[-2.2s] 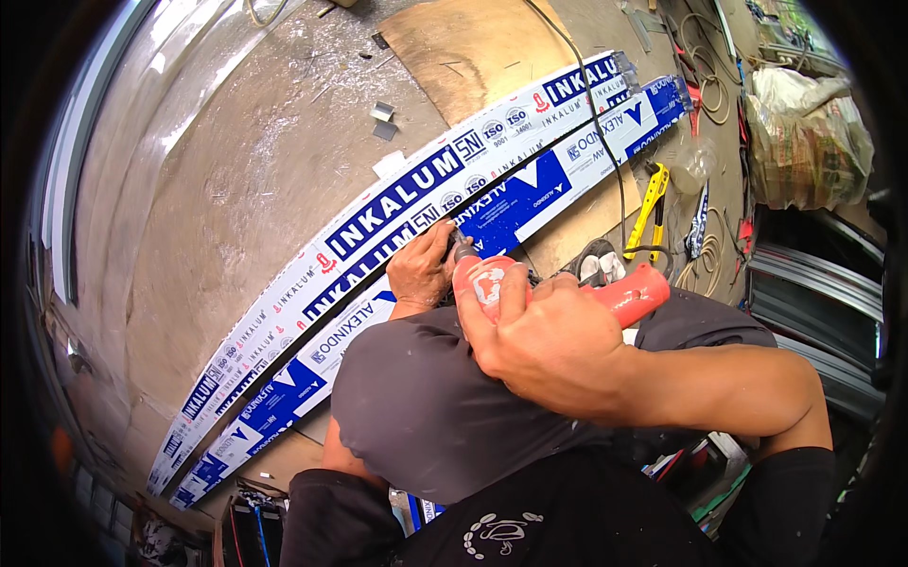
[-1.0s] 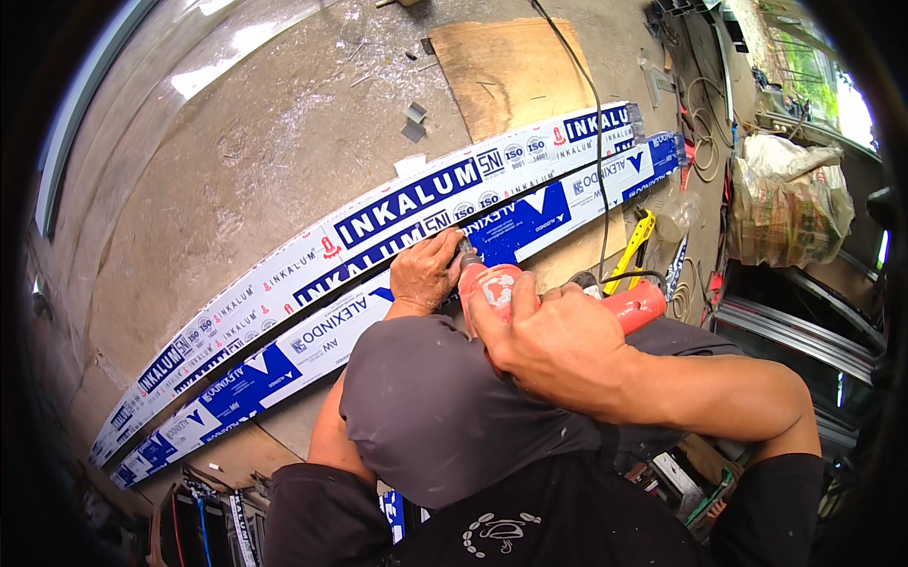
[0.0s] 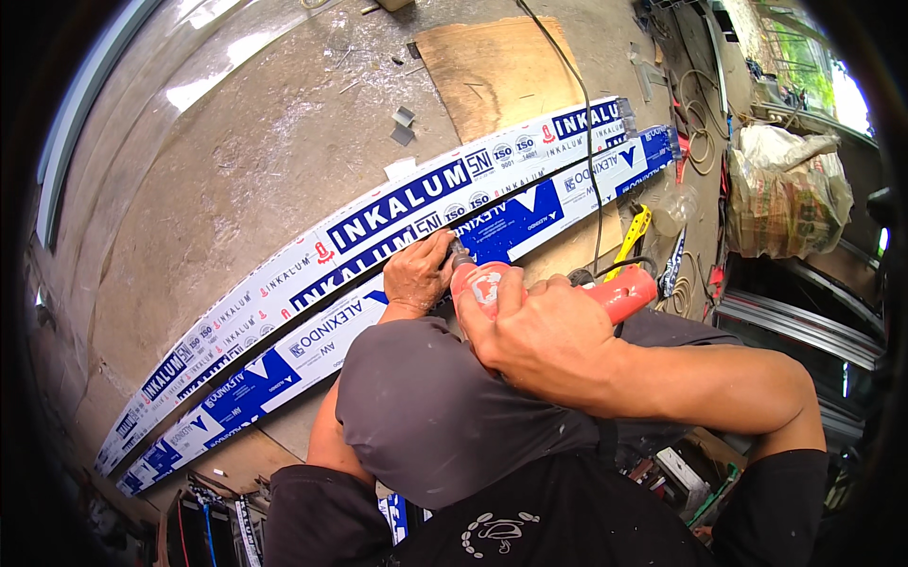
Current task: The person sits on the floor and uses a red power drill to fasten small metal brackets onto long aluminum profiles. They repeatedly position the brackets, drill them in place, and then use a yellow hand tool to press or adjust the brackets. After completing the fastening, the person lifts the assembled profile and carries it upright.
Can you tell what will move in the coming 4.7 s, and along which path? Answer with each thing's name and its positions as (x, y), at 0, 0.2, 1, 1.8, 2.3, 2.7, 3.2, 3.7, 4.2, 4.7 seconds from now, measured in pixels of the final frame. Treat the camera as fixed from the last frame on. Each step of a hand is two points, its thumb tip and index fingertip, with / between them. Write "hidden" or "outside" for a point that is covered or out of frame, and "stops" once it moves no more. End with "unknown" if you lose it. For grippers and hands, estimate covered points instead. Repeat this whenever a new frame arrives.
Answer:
red power drill: (505, 292) (505, 291) (604, 197) (613, 162) stops
yellow hand riveter: (629, 240) (629, 240) (629, 240) (629, 240) (648, 255) (633, 247) (626, 247) (543, 296) (508, 294) (505, 293)
left hand: (455, 254)/(449, 235) (457, 254)/(450, 235) (462, 253)/(448, 236) (445, 247)/(432, 228) (348, 242)/(329, 231) (429, 266)/(412, 248) (452, 250)/(441, 235) (463, 241)/(452, 225) stops
right hand: (498, 328)/(480, 281) (503, 331)/(482, 285) (614, 237)/(606, 203) (631, 162)/(598, 163) (652, 197)/(645, 211) (603, 252)/(638, 245) (610, 246)/(611, 242) (562, 291)/(547, 256) (535, 280)/(525, 252) (531, 280)/(527, 262)

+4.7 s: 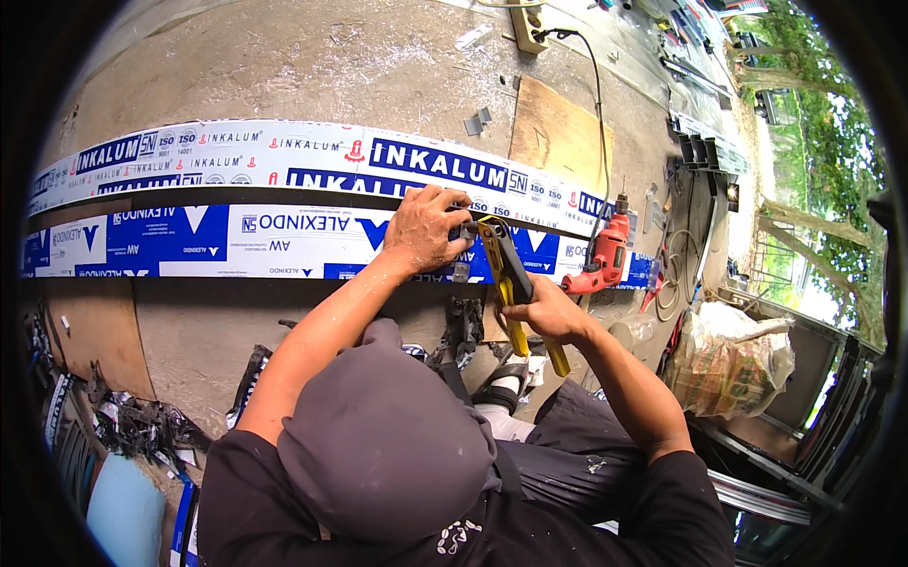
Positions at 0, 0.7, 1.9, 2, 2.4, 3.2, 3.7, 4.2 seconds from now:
yellow hand riveter: (509, 276) (493, 276) (486, 279) (482, 274) (557, 268) (547, 245) (491, 250) (502, 279)
left hand: (463, 244)/(465, 224) (455, 240)/(464, 224) (459, 244)/(466, 226) (459, 242)/(466, 224) (459, 246)/(461, 221) (545, 319)/(536, 302) (512, 295)/(493, 290) (514, 317)/(489, 296)
right hand: (506, 310)/(507, 295) (499, 312)/(505, 288) (471, 311)/(493, 292) (471, 304)/(492, 289) (553, 290)/(554, 268) (570, 298)/(562, 283) (586, 292)/(589, 289) (605, 300)/(608, 292)

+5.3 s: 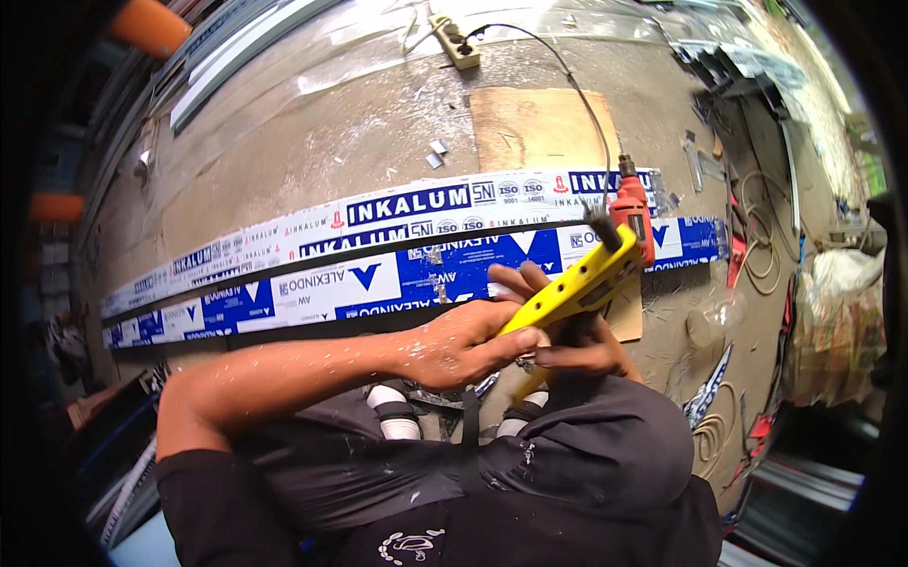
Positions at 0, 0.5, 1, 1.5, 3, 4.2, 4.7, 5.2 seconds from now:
yellow hand riveter: (570, 291) (575, 276) (505, 297) (501, 295) (487, 290) (509, 285) (639, 299) (506, 238)
left hand: (534, 341)/(523, 355) (443, 307)/(446, 252) (446, 279)/(438, 246) (449, 281)/(444, 247) (443, 278)/(445, 246) (407, 262)/(416, 251) (391, 274)/(398, 257) (471, 302)/(475, 292)
right hand: (538, 360)/(519, 271) (565, 334)/(557, 286) (492, 330)/(510, 302) (497, 327)/(512, 308) (490, 313)/(499, 292) (518, 319)/(530, 303) (685, 339)/(673, 319) (535, 292)/(533, 269)

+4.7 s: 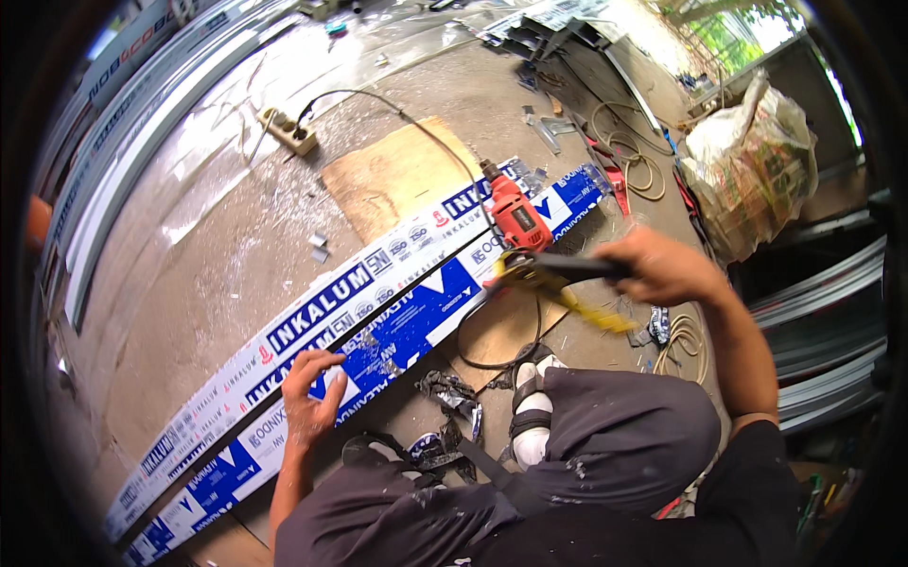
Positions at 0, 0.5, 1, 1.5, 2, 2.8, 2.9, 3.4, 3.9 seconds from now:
yellow hand riveter: (560, 278) (432, 291) (411, 322) (459, 336) (454, 335) (449, 343) (446, 344) (501, 308) (568, 271)
left hand: (339, 378)/(337, 360) (426, 365)/(423, 354) (413, 375)/(402, 364) (447, 394)/(426, 375) (441, 396)/(421, 383) (436, 402)/(421, 385) (436, 403)/(420, 386) (485, 382)/(474, 348) (295, 377)/(268, 318)
right hand: (618, 285)/(598, 276) (472, 324)/(458, 306) (568, 246)/(571, 246) (569, 243)/(576, 241) (501, 275)/(498, 258) (486, 291)/(482, 270) (482, 306)/(478, 261) (474, 372)/(437, 313) (558, 264)/(560, 259)

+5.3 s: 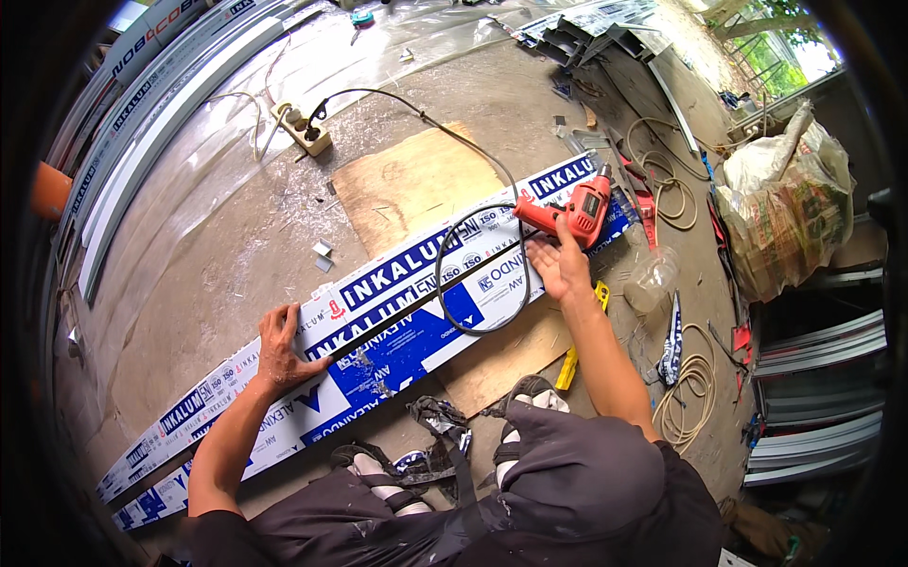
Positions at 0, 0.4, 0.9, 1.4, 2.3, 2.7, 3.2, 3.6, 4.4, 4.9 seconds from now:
red power drill: (582, 210) (599, 211) (579, 257) (530, 260) (536, 273) (536, 273) (536, 273) (529, 265) (529, 275) (634, 271)
white INKALUM aluminum profile: (338, 310) (351, 303) (396, 277) stops
small metal bracket: (322, 248) (322, 248) (322, 248) (322, 248) (361, 208) (417, 253) (381, 279) stops
left hand: (323, 363)/(296, 307) (340, 355)/(309, 300) (385, 333)/(355, 274) (396, 331)/(365, 271) (394, 321)/(376, 272) (393, 298)/(377, 265) (385, 291)/(379, 267) (391, 287)/(382, 267) stops
right hand: (561, 218)/(548, 230) (612, 216)/(600, 210) (601, 295)/(583, 291) (553, 273)/(566, 264) (373, 216)/(359, 205) (419, 259)/(423, 256) (393, 277)/(400, 276) (512, 272)/(548, 257) (533, 276)/(531, 283) (660, 310)/(604, 267)

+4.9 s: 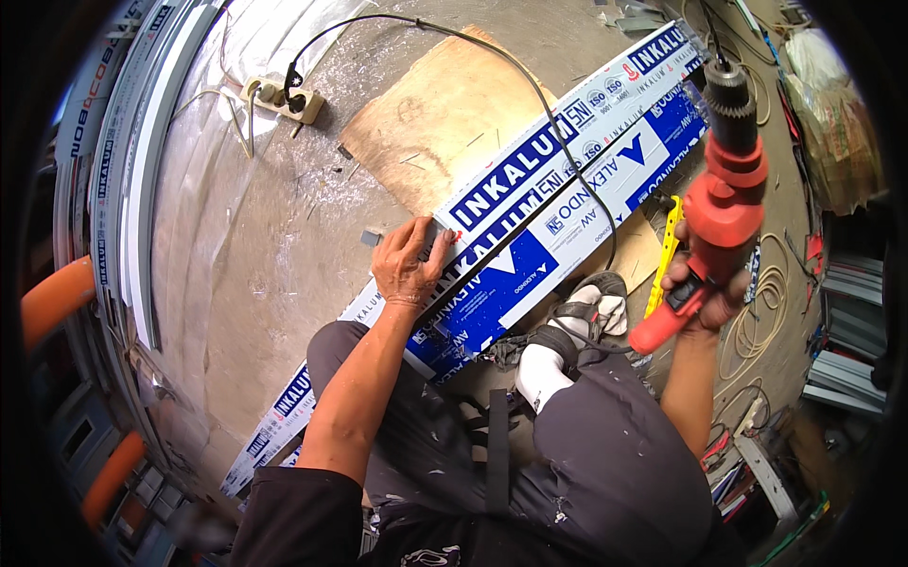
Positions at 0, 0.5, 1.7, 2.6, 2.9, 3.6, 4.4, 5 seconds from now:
red power drill: (724, 213) (558, 287) (479, 289) (461, 274) (458, 275) (456, 279) (459, 275) (582, 175)
left hand: (448, 236)/(427, 220) (450, 239)/(433, 220) (449, 246)/(438, 219) (464, 245)/(439, 224) (465, 244)/(438, 224) (464, 246)/(438, 223) (456, 248)/(434, 225) (447, 239)/(426, 221)
right hand: (752, 284)/(691, 209) (573, 353)/(589, 254) (511, 324)/(470, 259) (445, 305)/(428, 248) (444, 307)/(431, 255) (443, 310)/(431, 265) (453, 307)/(436, 262) (588, 179)/(579, 176)

